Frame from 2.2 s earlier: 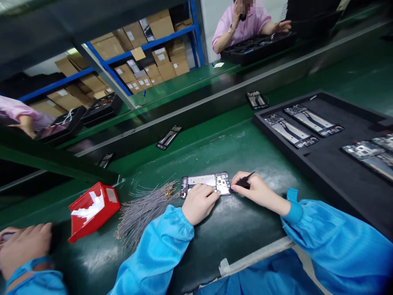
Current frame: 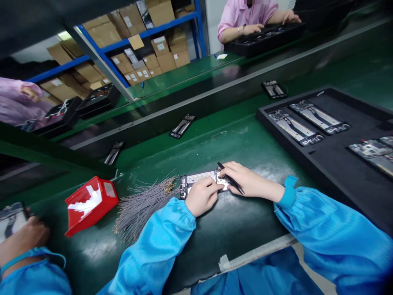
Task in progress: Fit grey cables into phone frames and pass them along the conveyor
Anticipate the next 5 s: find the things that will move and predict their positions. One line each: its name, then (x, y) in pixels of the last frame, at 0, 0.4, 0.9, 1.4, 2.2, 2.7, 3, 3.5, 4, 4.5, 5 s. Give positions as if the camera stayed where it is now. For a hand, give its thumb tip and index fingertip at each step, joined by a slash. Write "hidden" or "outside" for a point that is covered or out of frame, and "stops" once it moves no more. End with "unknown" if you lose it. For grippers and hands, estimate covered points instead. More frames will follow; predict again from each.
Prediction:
black phone frame with silver interior: (204, 184) (204, 184) (205, 183) (204, 183) (203, 183) (202, 184) (202, 184) (203, 185) (202, 185) (200, 183) (185, 132)
black tweezers: (230, 178) (230, 177) (228, 175) (227, 174) (226, 174) (221, 173) (218, 176) (219, 177) (217, 180) (202, 183) (177, 142)
left hand: (217, 190)/(225, 188) (218, 195)/(227, 192) (212, 194)/(222, 191) (210, 194)/(221, 191) (212, 195)/(220, 192) (209, 194)/(218, 195) (208, 194)/(217, 195) (207, 190)/(212, 192) (207, 193)/(211, 196) (200, 192)/(202, 192) (197, 186)/(198, 180)
right hand: (230, 184)/(219, 178) (229, 184)/(220, 177) (230, 184)/(219, 175) (228, 186)/(220, 176) (227, 186)/(219, 176) (221, 187)/(216, 175) (222, 187)/(215, 178) (218, 187)/(213, 177) (220, 187)/(210, 179) (200, 196)/(193, 183) (187, 149)/(179, 149)

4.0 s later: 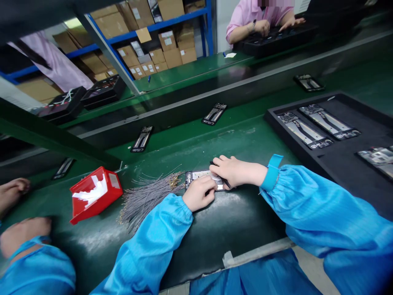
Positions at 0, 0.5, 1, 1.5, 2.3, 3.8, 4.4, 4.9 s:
black phone frame with silver interior: (209, 181) (206, 179) (186, 126) (201, 113) stops
black phone frame with silver interior: (215, 114) (215, 114) (215, 114) (223, 108) (229, 107) (230, 171) stops
black tweezers: (223, 178) (208, 179) (184, 138) hidden hidden (221, 167) stops
left hand: (212, 190)/(217, 193) (207, 188)/(209, 188) (203, 182)/(205, 177) (206, 182)/(211, 178) (175, 166)/(177, 166) (204, 180)/(204, 181) stops
right hand: (225, 185)/(216, 176) (205, 193)/(199, 180) (193, 145)/(185, 144) (218, 118)/(215, 117) (227, 116)/(221, 113) (214, 171)/(212, 170) stops

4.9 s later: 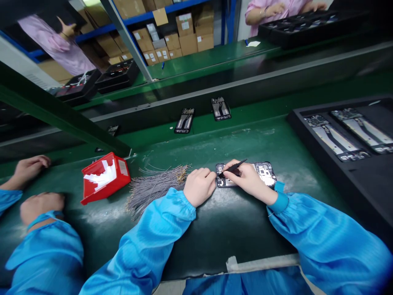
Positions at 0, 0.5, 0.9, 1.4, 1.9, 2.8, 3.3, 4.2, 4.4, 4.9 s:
black phone frame with silver interior: (246, 175) (246, 175) (246, 174) (245, 174) (247, 175) (227, 176) stops
black tweezers: (233, 169) (233, 169) (232, 170) (232, 170) (229, 178) (271, 180) (272, 180) (271, 184) (268, 192) (249, 175)
left hand: (214, 178)/(213, 181) (214, 179)/(212, 181) (215, 180)/(213, 182) (215, 180)/(212, 182) (214, 179)/(213, 181) (227, 192)/(224, 193) (231, 187)/(228, 188) (232, 188)/(228, 190) (231, 188)/(228, 190) (229, 182)/(231, 180)
right hand: (225, 172)/(223, 171) (225, 172)/(223, 171) (224, 173)/(222, 173) (224, 173)/(222, 172) (223, 180)/(220, 180) (259, 182)/(257, 179) (261, 181)/(260, 183) (259, 186)/(258, 188) (258, 192)/(255, 193) (247, 184)/(240, 175)

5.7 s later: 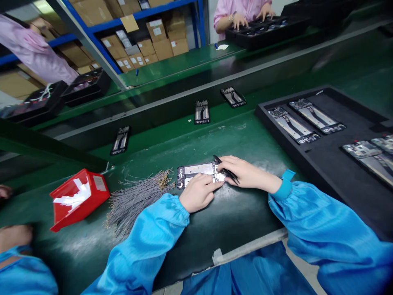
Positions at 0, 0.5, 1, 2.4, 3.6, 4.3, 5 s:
black tweezers: (226, 169) (226, 168) (223, 168) (221, 165) (219, 164) (216, 166) (215, 168)
left hand: (211, 189)/(223, 183) (212, 190)/(223, 184) (212, 189)/(224, 184) (206, 186)/(217, 184) (204, 185)/(214, 185) (203, 185)/(212, 188) (203, 183)/(209, 185)
right hand: (227, 177)/(218, 172) (227, 177)/(217, 171) (226, 177)/(216, 171) (223, 179)/(215, 170) (219, 179)/(213, 169) stops

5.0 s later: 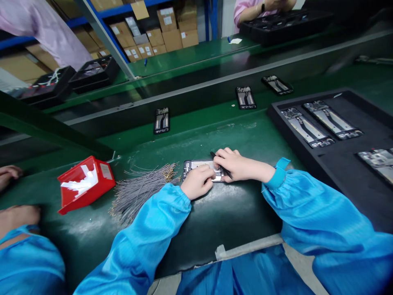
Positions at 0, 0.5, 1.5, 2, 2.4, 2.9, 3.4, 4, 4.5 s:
black phone frame with silver interior: (207, 171) (208, 172) (221, 86) stops
black phone frame with silver interior: (246, 98) (246, 98) (255, 89) (248, 99) (231, 166) (224, 177) (220, 181) (220, 171) (215, 167)
black tweezers: (221, 166) (221, 166) hidden hidden hidden (213, 177) (209, 163) (213, 164) (214, 163)
left hand: (209, 179)/(214, 182) (208, 181)/(213, 185) (206, 174)/(212, 175) (206, 174)/(212, 175) (178, 174)/(182, 171) (194, 170)/(194, 171) (173, 170)/(176, 168) (197, 173)/(197, 174) (198, 174)/(197, 176)
right hand: (223, 178)/(219, 169) (221, 177)/(218, 168) (246, 105)/(252, 97) (237, 113)/(242, 108) (209, 180)/(206, 176) (212, 180)/(210, 180) (204, 164)/(204, 169) stops

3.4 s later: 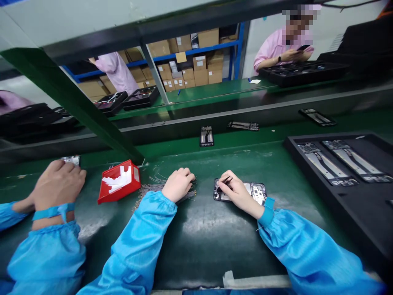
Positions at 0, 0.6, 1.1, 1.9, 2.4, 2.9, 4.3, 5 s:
black phone frame with silver interior: (240, 193) (240, 190) (237, 188) (237, 187) (237, 187) (238, 188) (226, 188) (225, 188)
black tweezers: (225, 182) (228, 183) (230, 183) (229, 184) (229, 183) (226, 191) (266, 202) (264, 201)
left hand: (191, 183)/(193, 182) (212, 190)/(212, 191) (213, 191)/(211, 193) (213, 190)/(211, 193) (213, 191)/(211, 193) (214, 191)/(211, 194) (235, 204)/(232, 206) (235, 204)/(232, 206)
right hand: (221, 182)/(220, 187) (221, 185)/(221, 186) (222, 185)/(220, 186) (221, 186)/(219, 187) (221, 186)/(220, 187) (219, 192)/(218, 194) (253, 203)/(252, 203) (251, 202)/(250, 202)

